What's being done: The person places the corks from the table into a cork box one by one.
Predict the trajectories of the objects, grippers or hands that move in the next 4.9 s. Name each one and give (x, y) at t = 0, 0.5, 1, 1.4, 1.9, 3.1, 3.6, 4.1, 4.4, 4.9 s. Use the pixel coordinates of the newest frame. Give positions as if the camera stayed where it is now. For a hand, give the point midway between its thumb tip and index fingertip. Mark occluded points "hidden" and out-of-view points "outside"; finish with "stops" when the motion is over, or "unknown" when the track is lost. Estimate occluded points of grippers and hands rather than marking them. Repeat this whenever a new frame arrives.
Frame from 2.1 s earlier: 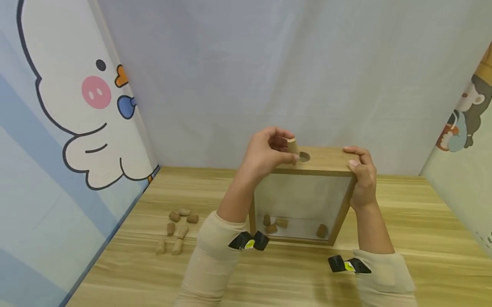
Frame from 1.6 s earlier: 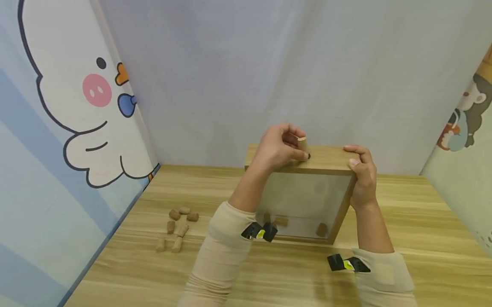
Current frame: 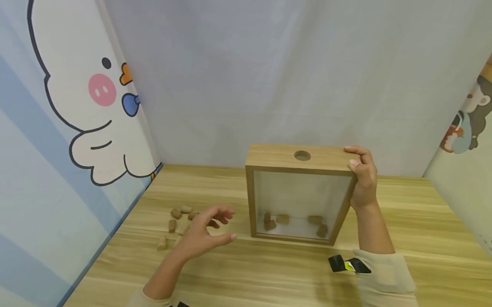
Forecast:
light tan cork: (162, 243) (162, 243) (162, 243) (162, 243) (163, 239) (177, 237) (195, 223) (216, 207) (224, 194) (239, 165)
left hand: (233, 219) (212, 230) (190, 230) (174, 228) (167, 232) (182, 232) (200, 218) (219, 204) (226, 190) (239, 164)

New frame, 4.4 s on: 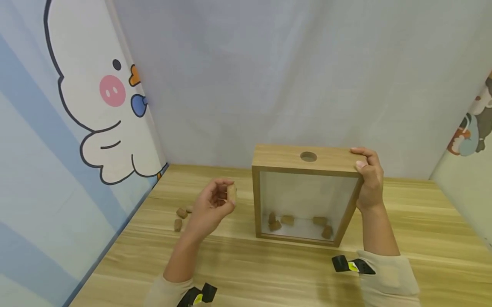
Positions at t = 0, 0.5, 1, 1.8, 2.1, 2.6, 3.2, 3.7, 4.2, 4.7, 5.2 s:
light tan cork: (231, 194) (248, 165) (274, 145) (309, 142) (309, 145) (294, 223) stops
left hand: (233, 190) (246, 164) (272, 146) (305, 144) (305, 148) (302, 150) (281, 190) (265, 213) (238, 223) (212, 228) (195, 230)

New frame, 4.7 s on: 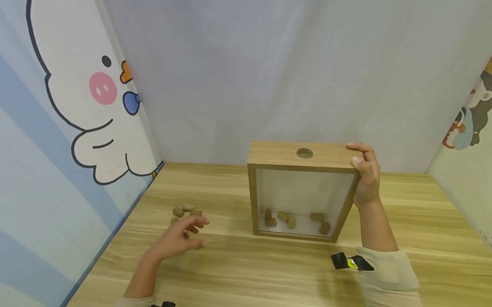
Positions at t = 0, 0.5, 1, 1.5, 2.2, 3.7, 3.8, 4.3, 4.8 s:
light tan cork: (181, 241) (181, 241) (181, 241) (182, 241) (204, 225) (255, 148) (261, 145) (300, 143) (305, 186)
left hand: (208, 227) (191, 229) (184, 233) (185, 235) (205, 219) (254, 149) (259, 147) (297, 146) (300, 142)

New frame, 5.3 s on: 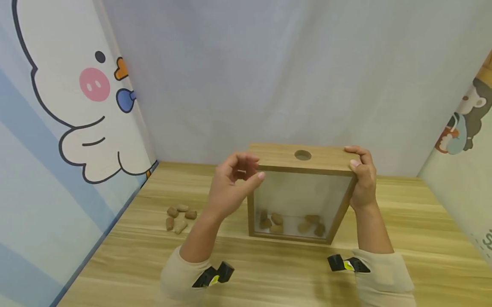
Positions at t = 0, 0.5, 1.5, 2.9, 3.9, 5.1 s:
light tan cork: (181, 226) (181, 226) (181, 226) (189, 234) (215, 198) (260, 137)
left hand: (257, 167) (226, 190) (191, 215) (189, 231) (215, 196) (260, 141)

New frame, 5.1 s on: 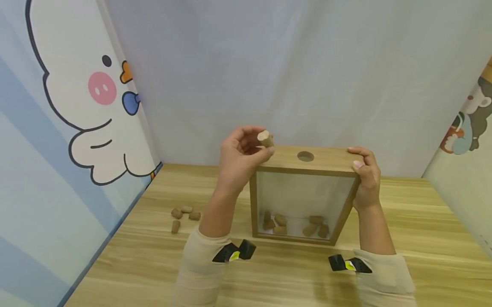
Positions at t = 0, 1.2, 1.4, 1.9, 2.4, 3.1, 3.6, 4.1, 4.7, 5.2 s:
light tan cork: (265, 138) (301, 221) stops
dark brown cork: (175, 227) (175, 227) (175, 227) (175, 227) (175, 227) (175, 227) (175, 227) (175, 227) (181, 226) (201, 218)
left hand: (265, 142) (301, 149) (294, 156) (258, 184) (235, 204) (204, 214) (184, 215) (182, 222) (185, 224) (203, 216)

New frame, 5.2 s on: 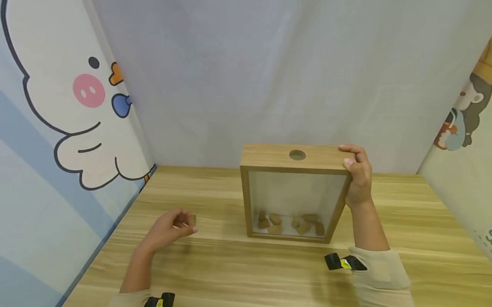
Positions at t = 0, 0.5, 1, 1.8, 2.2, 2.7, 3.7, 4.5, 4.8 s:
dark brown cork: (191, 221) (208, 210) (217, 192) (259, 162) (293, 143) (294, 143) (285, 215) stops
left hand: (196, 219) (212, 208) (220, 189) (259, 162) (291, 145) (293, 145) (268, 184) (223, 210) (209, 209)

